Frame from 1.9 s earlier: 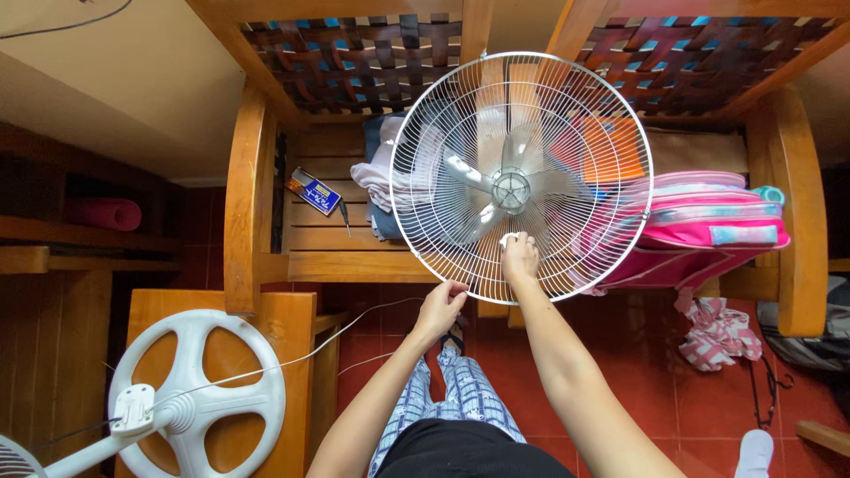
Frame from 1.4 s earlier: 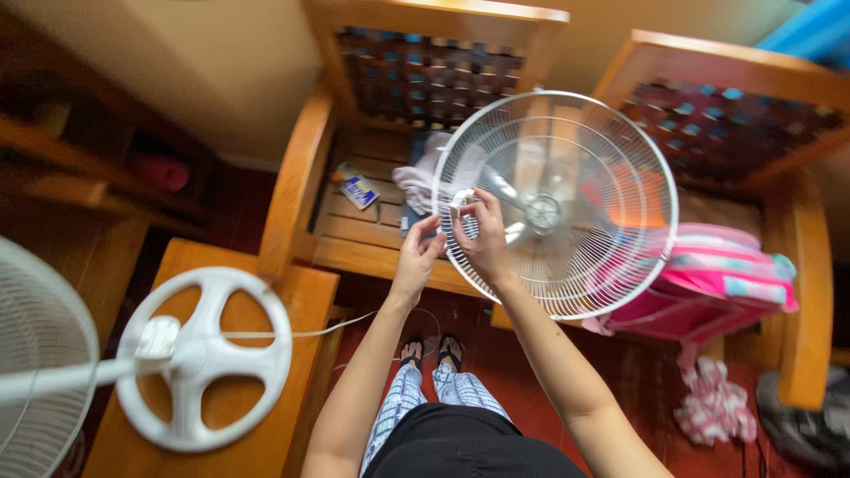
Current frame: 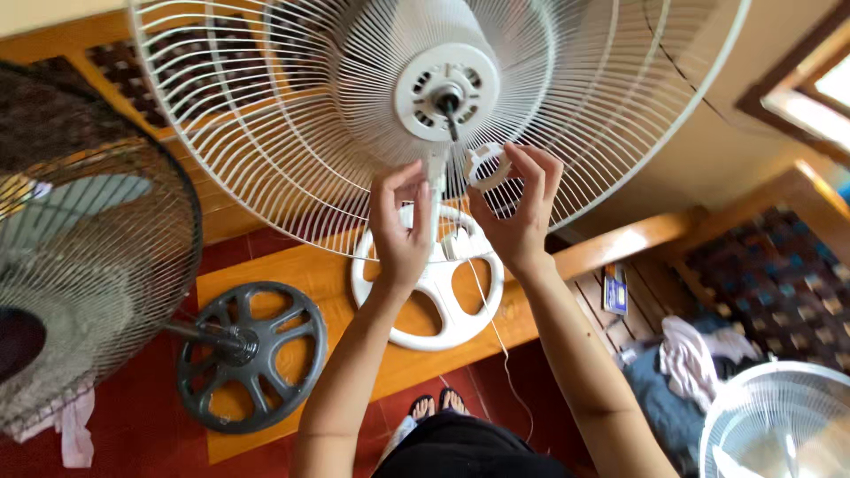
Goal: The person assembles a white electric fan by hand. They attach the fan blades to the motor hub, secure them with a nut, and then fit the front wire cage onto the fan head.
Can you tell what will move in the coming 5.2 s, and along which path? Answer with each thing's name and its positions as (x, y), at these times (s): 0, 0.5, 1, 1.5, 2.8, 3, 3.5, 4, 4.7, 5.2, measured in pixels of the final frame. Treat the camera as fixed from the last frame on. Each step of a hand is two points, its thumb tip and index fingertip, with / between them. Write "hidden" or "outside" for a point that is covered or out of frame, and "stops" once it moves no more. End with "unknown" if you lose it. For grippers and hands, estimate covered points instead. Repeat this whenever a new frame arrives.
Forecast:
white plastic ring nut: (487, 166) (459, 119) (451, 124) (449, 127) stops
left hand: (425, 189)/(420, 169) (432, 171)/(424, 145) (434, 150)/(425, 124) (430, 147)/(423, 129) (434, 137)/(423, 124) (434, 141)/(425, 126) (433, 142)/(423, 128) (432, 140)/(429, 120) outside outside
right hand: (476, 189)/(509, 146) (454, 149)/(484, 107) (449, 152)/(472, 108) (440, 151)/(473, 117) (443, 160)/(459, 115) (444, 158)/(464, 112) (444, 156)/(468, 114) (438, 151)/(467, 111) (439, 149)/(454, 107) (429, 146)/(466, 120)

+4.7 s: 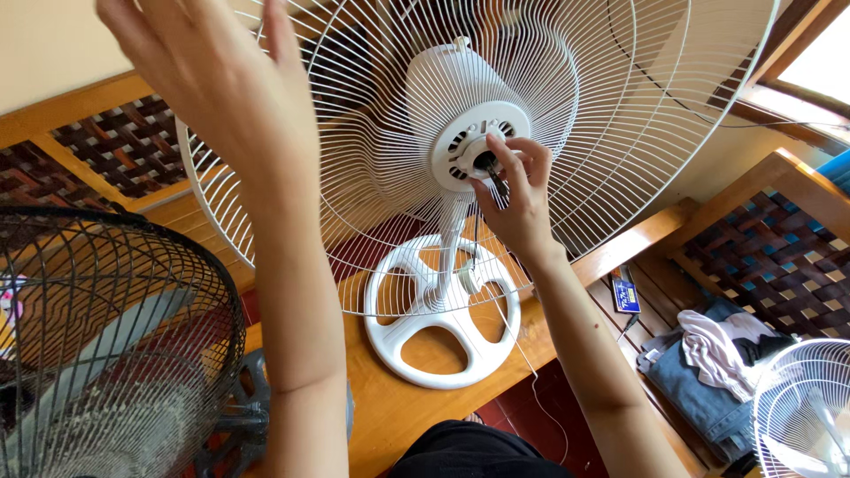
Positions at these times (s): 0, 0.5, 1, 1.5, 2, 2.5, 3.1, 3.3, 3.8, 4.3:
left hand: (270, 9)/outside outside outside outside/(231, 7) outside/(226, 6) outside outside/(233, 16) outside/(232, 24) outside/(236, 20) outside/(230, 7)
right hand: (473, 179)/(490, 138) (461, 177)/(501, 149) (462, 184)/(489, 143) (466, 177)/(501, 151) (451, 173)/(508, 154) (456, 181)/(500, 148) (458, 176)/(499, 148) (458, 176)/(504, 153) (456, 174)/(500, 150) (464, 182)/(501, 151)

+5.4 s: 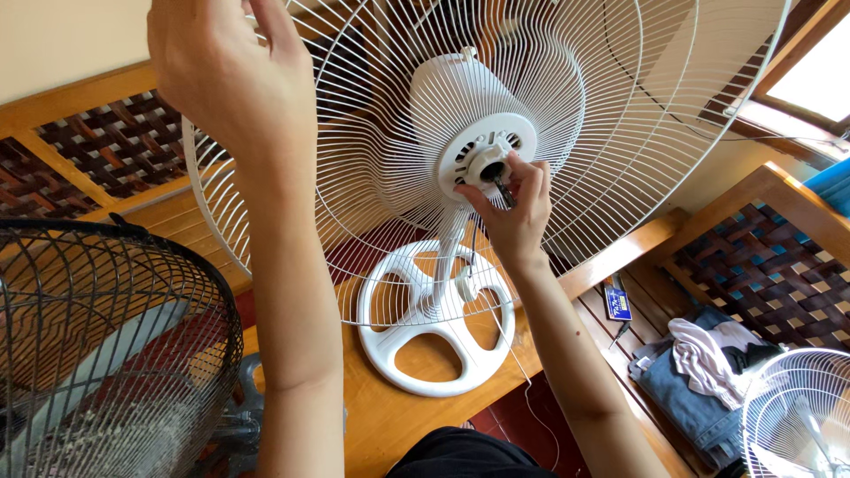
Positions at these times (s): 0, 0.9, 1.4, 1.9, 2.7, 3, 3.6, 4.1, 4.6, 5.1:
left hand: outside/(248, 12) outside outside/(247, 15) outside/(251, 19) outside/(249, 15) outside/(246, 16) outside/(242, 10) outside/(243, 20) outside/(245, 7) outside
right hand: (461, 190)/(512, 156) (464, 194)/(516, 155) (461, 191)/(509, 154) (460, 188)/(510, 164) (485, 186)/(499, 154) (459, 202)/(514, 159) (475, 208)/(532, 160) (474, 212)/(524, 160) (471, 210)/(519, 164) (469, 190)/(509, 152)

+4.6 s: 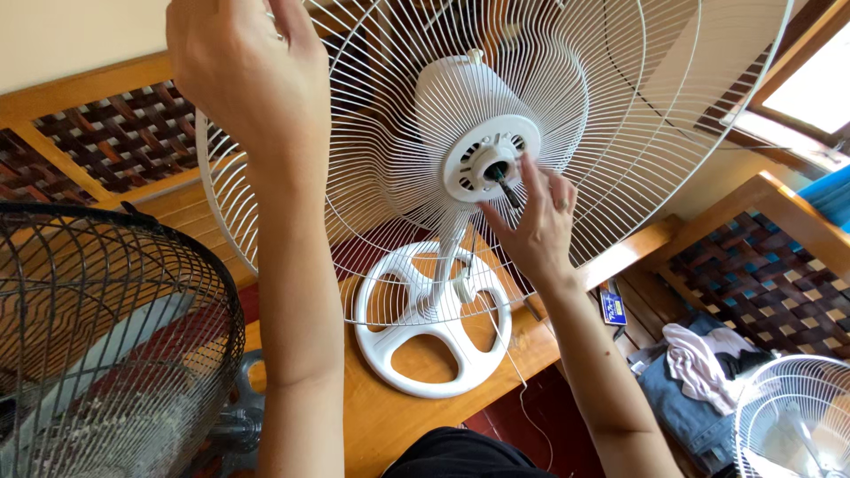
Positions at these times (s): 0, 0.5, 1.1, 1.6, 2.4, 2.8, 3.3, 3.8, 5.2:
white plastic ring nut: (494, 166) (493, 163) (491, 169) (493, 167) (492, 167) (491, 170) (496, 163) (493, 170) (556, 169)
left hand: outside/(264, 5) outside outside outside outside outside outside outside (667, 134)/(688, 82)
right hand: (477, 209)/(527, 164) (475, 189)/(515, 151) (503, 197)/(493, 166) (515, 195)/(505, 152) (492, 196)/(505, 150) (480, 195)/(500, 150) (473, 173)/(516, 171) (510, 194)/(499, 159) (690, 254)/(753, 246)

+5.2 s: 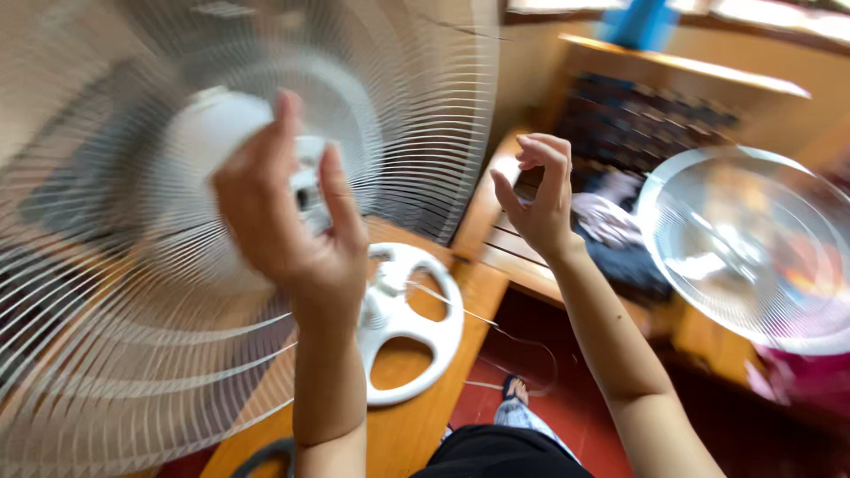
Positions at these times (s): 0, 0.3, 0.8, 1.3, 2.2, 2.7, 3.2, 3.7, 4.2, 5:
translucent grey fan blade: (728, 247) (728, 247) (728, 247) (728, 247) (716, 211) (716, 128) (516, 242) (273, 317) (263, 266) (263, 265)
left hand: (330, 144)/(289, 104) (625, 171)/(629, 138) (686, 251)/(681, 243) (681, 236)/(666, 235) (689, 221)/(675, 224) (674, 165)/(656, 153) (486, 268)/(461, 257) (281, 324)/(258, 314) (254, 288)/(233, 288) (253, 285)/(224, 284)
right hand: (495, 173)/(525, 142) (712, 177)/(745, 157) (785, 248)/(788, 244) (722, 247)/(731, 244) (735, 237)/(738, 229) (737, 149)/(743, 138) (540, 209)/(543, 202) (342, 265)/(337, 261) (324, 249)/(323, 240) (318, 266)/(319, 249)

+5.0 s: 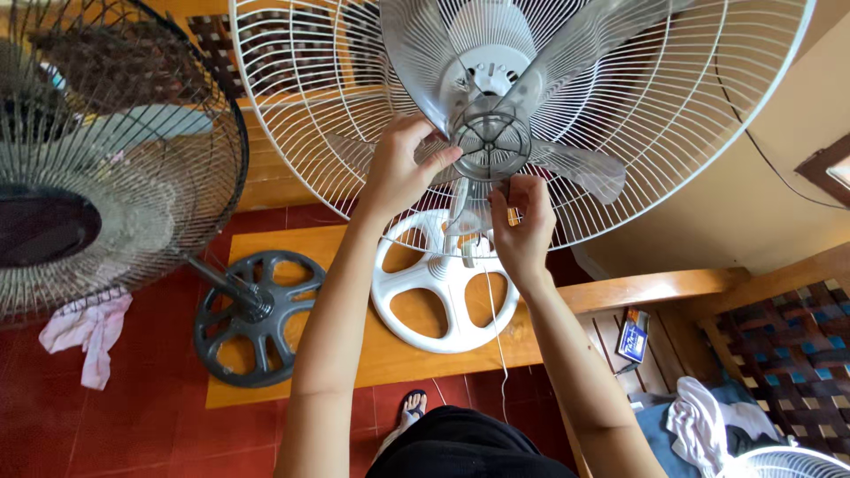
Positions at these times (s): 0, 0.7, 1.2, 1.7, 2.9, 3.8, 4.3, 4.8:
translucent grey fan blade: (490, 142) (484, 143) (484, 133) (483, 120) (484, 122) (483, 128) (501, 110) hidden
left hand: (461, 150)/(449, 131) (456, 150)/(444, 121) (461, 137)/(448, 102) (460, 121)/(449, 89) (482, 149)/(466, 137) (488, 146)/(478, 152) (483, 147)/(467, 153) (780, 444)/(783, 436)
right hand: (495, 189)/(510, 180) (479, 191)/(494, 186) (485, 180)/(494, 175) (496, 138)/(525, 126) (493, 148)/(517, 150) (506, 155)/(525, 145) (658, 298)/(695, 292) outside

